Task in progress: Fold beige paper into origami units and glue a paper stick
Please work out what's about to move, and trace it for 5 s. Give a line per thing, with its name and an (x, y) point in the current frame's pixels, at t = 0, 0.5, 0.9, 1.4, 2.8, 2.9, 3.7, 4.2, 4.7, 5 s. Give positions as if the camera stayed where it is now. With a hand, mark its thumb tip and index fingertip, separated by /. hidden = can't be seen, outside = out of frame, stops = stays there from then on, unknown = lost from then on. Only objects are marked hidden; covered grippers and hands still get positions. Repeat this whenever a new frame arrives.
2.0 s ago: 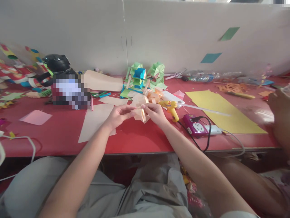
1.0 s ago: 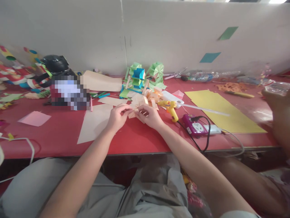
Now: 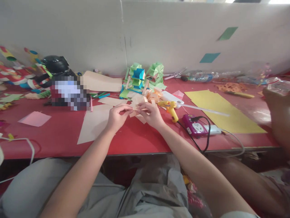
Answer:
right hand: (137, 110)/(138, 111) (137, 109)/(139, 111) (137, 110)/(139, 112) (137, 110)/(138, 113) (135, 115)/(133, 117) (137, 115)/(135, 112) (139, 114)/(134, 115) stops

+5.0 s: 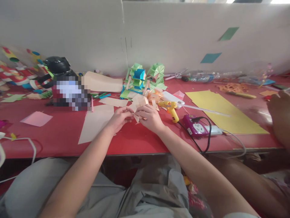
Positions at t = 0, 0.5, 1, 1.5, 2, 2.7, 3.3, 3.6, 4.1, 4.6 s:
small folded beige origami unit: (136, 117) (135, 113) (137, 114) (139, 114) (139, 113) (137, 113) (137, 115) (137, 115) (137, 108) (135, 108)
left hand: (135, 114)/(133, 112) (130, 112)/(129, 110) (131, 108)/(130, 108) (133, 108)/(130, 108) (135, 111)/(132, 111) (133, 110)/(130, 110) (137, 112)/(135, 110) (138, 112)/(136, 112) (137, 112)/(137, 110) (134, 110)/(132, 104)
right hand: (140, 114)/(135, 117) (139, 115)/(134, 110) (139, 109)/(138, 110) (140, 108)/(139, 109) (140, 108)/(139, 109) (140, 109)/(142, 107) (138, 109)/(141, 108) (136, 110)/(138, 109) (140, 106)/(139, 109) (137, 109)/(141, 107)

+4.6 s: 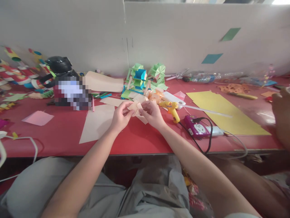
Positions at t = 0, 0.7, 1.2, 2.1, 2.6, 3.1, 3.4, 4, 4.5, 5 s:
left hand: (135, 110)/(133, 104) (135, 112)/(136, 104) (137, 111)/(139, 108) (137, 111)/(137, 110) (136, 110)/(136, 107) (135, 109)/(134, 110) (133, 109)/(133, 109) (136, 110)/(135, 110) (136, 110)/(135, 110) (134, 109)/(133, 109)
right hand: (139, 109)/(142, 107) (138, 109)/(140, 110) (138, 111)/(136, 111) (138, 111)/(140, 110) stops

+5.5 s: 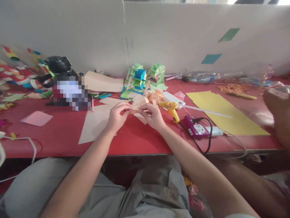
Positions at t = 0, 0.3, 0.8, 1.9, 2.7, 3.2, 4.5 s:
small folded beige origami unit: (135, 110) (135, 110) (135, 110) (138, 116) (141, 123) (142, 125) (138, 117)
left hand: (131, 109)/(133, 110) (130, 109)/(132, 111) (133, 110)/(132, 110) (136, 113)/(135, 110) (139, 120)/(136, 114) (138, 126)/(136, 120) (138, 117)/(135, 113)
right hand: (138, 110)/(139, 112) (138, 111)/(139, 113) (138, 111)/(139, 112) (138, 111)/(139, 112) (136, 116)/(139, 120) (137, 118)/(138, 121) (137, 111)/(139, 114)

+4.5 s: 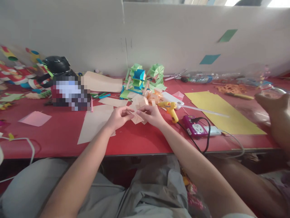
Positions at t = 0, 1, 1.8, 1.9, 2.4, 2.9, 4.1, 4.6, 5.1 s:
small folded beige origami unit: (137, 117) (132, 117) (158, 90) (158, 90) hidden hidden hidden hidden hidden
large beige paper sheet: (96, 124) (96, 124) (96, 124) (96, 123) (103, 125) (112, 129) (137, 118) (136, 115) (129, 112)
left hand: (137, 117)/(134, 113) (134, 111)/(132, 115) (121, 113)/(112, 102) (119, 115)/(111, 106) (111, 111)/(113, 113) (143, 120)/(149, 119) (136, 111)/(130, 100) (129, 109)/(127, 105) (126, 105)/(121, 102)
right hand: (136, 111)/(138, 114) (133, 115)/(135, 118) (145, 100)/(139, 107) (141, 104)/(137, 111) (136, 109)/(138, 118) (138, 107)/(136, 106) (143, 104)/(141, 105) (142, 108)/(141, 105) unknown

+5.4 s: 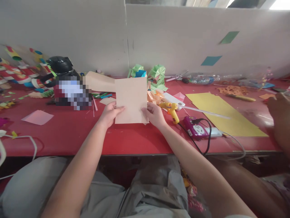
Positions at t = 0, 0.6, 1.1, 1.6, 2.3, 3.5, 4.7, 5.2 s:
large beige paper sheet: (131, 101) (122, 95) (124, 102) (134, 97) (125, 132) (124, 132) (124, 132) (124, 130)
left hand: (126, 106)/(123, 102) (119, 103)/(116, 100) (120, 104)/(112, 94) (111, 95)/(120, 92) (133, 121)/(138, 112) (138, 121)/(142, 112) (135, 110)/(136, 110) (128, 108)/(129, 109)
right hand: (140, 108)/(140, 106) (139, 109)/(140, 111) (140, 111)/(138, 107) (154, 98)/(152, 99) (140, 112)/(140, 115) (144, 112)/(144, 114) (141, 108)/(142, 112) (138, 112)/(142, 117)

